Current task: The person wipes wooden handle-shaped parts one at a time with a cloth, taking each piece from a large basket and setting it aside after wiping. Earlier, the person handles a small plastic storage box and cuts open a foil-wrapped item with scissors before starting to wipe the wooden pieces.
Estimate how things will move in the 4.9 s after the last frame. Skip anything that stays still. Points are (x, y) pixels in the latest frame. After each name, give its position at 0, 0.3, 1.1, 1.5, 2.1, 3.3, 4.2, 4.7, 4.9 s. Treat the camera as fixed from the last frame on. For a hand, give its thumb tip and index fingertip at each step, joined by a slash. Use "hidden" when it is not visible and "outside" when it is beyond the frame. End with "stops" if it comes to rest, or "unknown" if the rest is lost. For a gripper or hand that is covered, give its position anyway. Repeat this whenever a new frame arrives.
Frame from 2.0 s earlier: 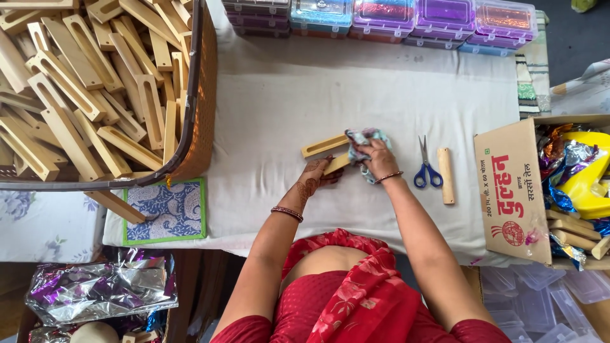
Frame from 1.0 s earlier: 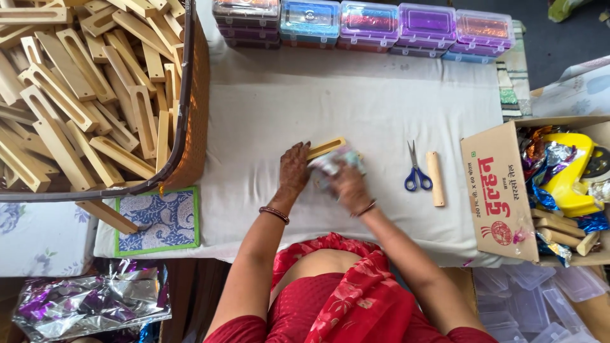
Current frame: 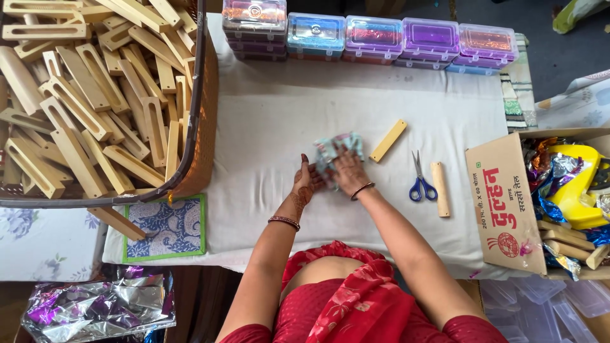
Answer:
light blue patterned cloth: (338, 152) (353, 144) (356, 150) (347, 157) (381, 139) (378, 174) (362, 145) (363, 168) (355, 157)
slotted wooden handle: (333, 164) (334, 166) (336, 167) (330, 165) (340, 162) (348, 167) (338, 163) (340, 166) (334, 170)
slotted wooden handle: (388, 140) (388, 140) (388, 140) (388, 140) (366, 130) (344, 147) (336, 156) stops
left hand: (302, 154)/(319, 165) (303, 154)/(325, 163) (316, 162)/(325, 164) (321, 165)/(325, 161) (327, 180)/(324, 163) (332, 161)/(331, 148) (336, 179)/(327, 148) (329, 168)/(325, 159) (325, 165)/(323, 161)
right hand: (328, 172)/(329, 153) (339, 157)/(345, 144) (346, 165)/(344, 152) (358, 161)/(351, 158) (370, 148)/(385, 131) (383, 177)/(383, 172) (368, 158)/(365, 143) (367, 176)/(365, 163) (351, 177)/(353, 156)

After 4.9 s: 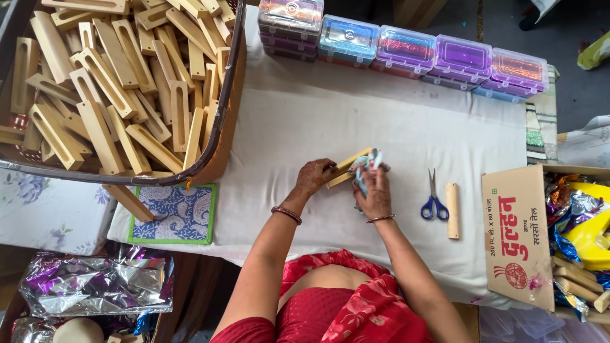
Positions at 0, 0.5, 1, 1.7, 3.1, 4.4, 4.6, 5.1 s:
light blue patterned cloth: (367, 168) (369, 171) (380, 159) (365, 162) (367, 160) (373, 166) (344, 167) (373, 162)
slotted wooden handle: (344, 177) (350, 180) (351, 175) (345, 176) (347, 178) (350, 174) (363, 173) (348, 178)
slotted wooden handle: (351, 160) (351, 158) (349, 164) (342, 166) (346, 170) (349, 165) (363, 164) (350, 169)
left hand: (336, 171)/(334, 167) (346, 194)/(339, 159) (339, 189)/(333, 155) (338, 185)/(322, 151) (336, 187)/(325, 151) (336, 184)/(328, 152) (333, 185)/(326, 151) (344, 185)/(334, 152)
right hand: (360, 187)/(366, 166) (368, 182)/(367, 171) (376, 171)/(375, 156) (359, 172)/(362, 157) (358, 170)/(356, 165) (371, 171)/(367, 166) (343, 170)/(342, 165) (349, 179)/(362, 158)

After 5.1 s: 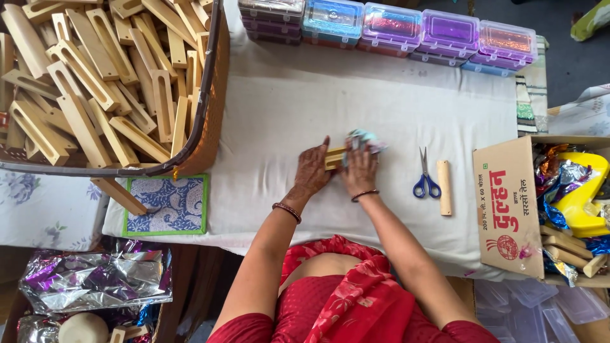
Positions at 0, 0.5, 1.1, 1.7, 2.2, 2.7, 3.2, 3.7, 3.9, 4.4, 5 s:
light blue patterned cloth: (363, 145) (363, 143) (364, 145) (364, 149) (356, 151) (391, 153) (374, 150) (372, 149) (346, 153) (359, 151) (373, 154)
slotted wooden handle: (338, 162) (340, 162) (340, 162) (340, 162) (349, 162) (358, 162) (354, 169) (352, 174) (369, 165) (361, 172) (350, 180)
slotted wooden handle: (338, 152) (341, 147) (341, 147) (341, 147) (341, 147) (341, 147) (352, 151) (354, 157) (369, 156) (360, 164) (350, 174)
left hand: (334, 170)/(322, 137) (343, 216)/(349, 186) (343, 262)/(358, 250) (358, 261)/(358, 261) (349, 183)/(350, 156) (337, 169)/(343, 157) (349, 188)/(345, 160) (349, 193)/(345, 164) (339, 185)/(338, 158) (340, 183)/(340, 152) (338, 170)/(343, 164)
right hand: (340, 163)/(352, 141) (345, 170)/(349, 145) (345, 171)/(350, 147) (344, 175)/(349, 150) (345, 179)/(343, 157) (386, 168)/(383, 149) (372, 159)/(371, 149) (370, 158)/(370, 148) (343, 172)/(344, 153) (348, 177)/(352, 155) (379, 145)/(382, 146)

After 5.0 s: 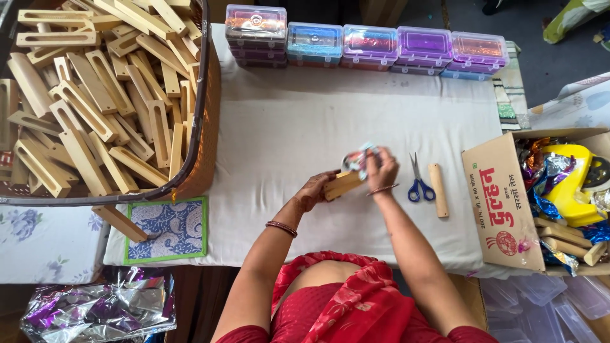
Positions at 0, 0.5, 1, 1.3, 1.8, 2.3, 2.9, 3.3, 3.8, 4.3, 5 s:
light blue patterned cloth: (362, 159) (351, 167) (349, 169) (338, 165) (327, 172) (344, 163) (349, 159) (336, 165) (371, 148) (358, 154) (373, 156)
slotted wooden handle: (344, 187) (331, 193) (334, 186) (326, 190) (350, 171) (330, 186) (330, 188) (346, 170) (340, 160) (358, 164) (358, 164)
slotted wooden handle: (341, 179) (328, 185) (330, 177) (322, 182) (345, 163) (326, 179) (326, 178) (344, 160) (332, 151) stops
left hand: (332, 178)/(337, 172) (319, 176)/(327, 182) (314, 175)/(325, 179) (312, 174)/(324, 179) (313, 174)/(324, 178) (316, 175)/(322, 178) (318, 175)/(325, 178) (319, 168)/(327, 172) (328, 174)/(326, 163) (326, 182)/(314, 157) (319, 172)/(315, 159)
right hand: (368, 150)/(370, 151) (337, 175)/(343, 158) (345, 165)/(351, 157) (326, 177)/(334, 158) (319, 191)/(320, 167) (342, 181)/(336, 160) (340, 173)/(341, 153) (335, 173)/(335, 160) (361, 155)/(367, 140) (354, 165)/(349, 153) (368, 168)/(366, 156)

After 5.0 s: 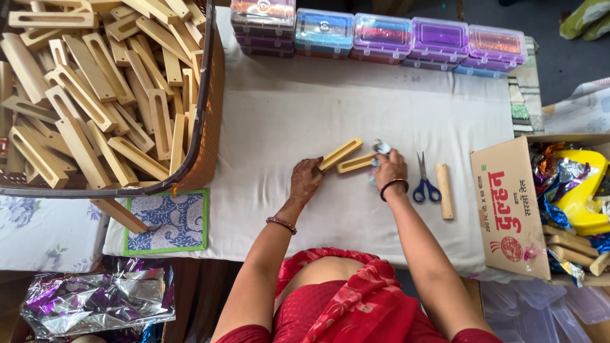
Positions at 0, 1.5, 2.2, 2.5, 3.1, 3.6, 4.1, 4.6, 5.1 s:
light blue patterned cloth: (380, 155) (323, 183) (355, 146) (332, 175) (345, 162) (364, 152) (380, 151) (337, 178) (345, 167)
slotted wooden handle: (357, 163) (357, 163) (357, 163) (357, 163) (357, 163) (357, 163) (366, 169) (327, 164) (342, 160)
slotted wooden handle: (340, 154) (319, 150) (331, 179) (325, 147) (320, 165) (330, 171) (330, 164) hidden hidden
left hand: (323, 170)/(320, 156) (316, 147)/(318, 138) (336, 154)/(343, 161) (328, 145)/(330, 139) (320, 152)/(324, 143) (335, 161)/(332, 152) (332, 171)/(327, 162) (323, 156)/(322, 145) (339, 157)/(343, 146)
right hand: (375, 167)/(373, 155) (326, 182)/(324, 175) (344, 161)/(350, 143) (338, 173)/(339, 163) (346, 168)/(346, 155) (360, 161)/(361, 148) (376, 161)/(368, 141) (333, 178)/(336, 164) (351, 167)/(354, 154)

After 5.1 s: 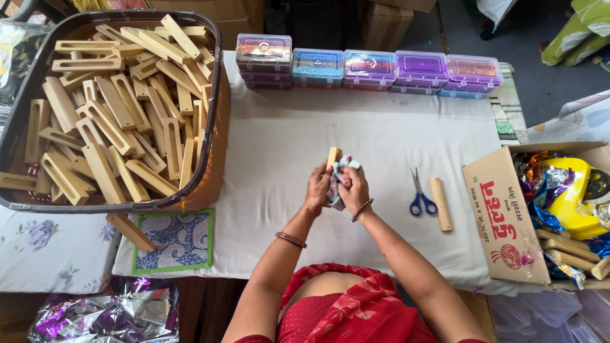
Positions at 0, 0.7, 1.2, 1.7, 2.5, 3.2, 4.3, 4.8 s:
light blue patterned cloth: (341, 179) (367, 163) (359, 164) (359, 175) (346, 178) (355, 184) (375, 188) (382, 188)
slotted wooden handle: (332, 164) (341, 194) (340, 200) (359, 204) (336, 197) (345, 177) (349, 205) (349, 205)
slotted wooden handle: hidden (319, 185) (319, 185) (324, 177) (327, 182) (329, 185) (337, 184) (356, 199)
left hand: (334, 169)/(337, 160) (347, 183)/(348, 178) (344, 181)/(349, 178) (327, 186)/(322, 170) (339, 180)/(348, 182) (343, 180)/(346, 175) (337, 198)/(335, 178) (361, 217)/(344, 190)
right hand: (347, 180)/(348, 167) (363, 161)/(367, 152) (349, 170)/(353, 155) (356, 178)/(354, 168) (338, 188)/(338, 171) (349, 189)/(354, 176) (370, 200)/(369, 187) (382, 189)/(388, 179)

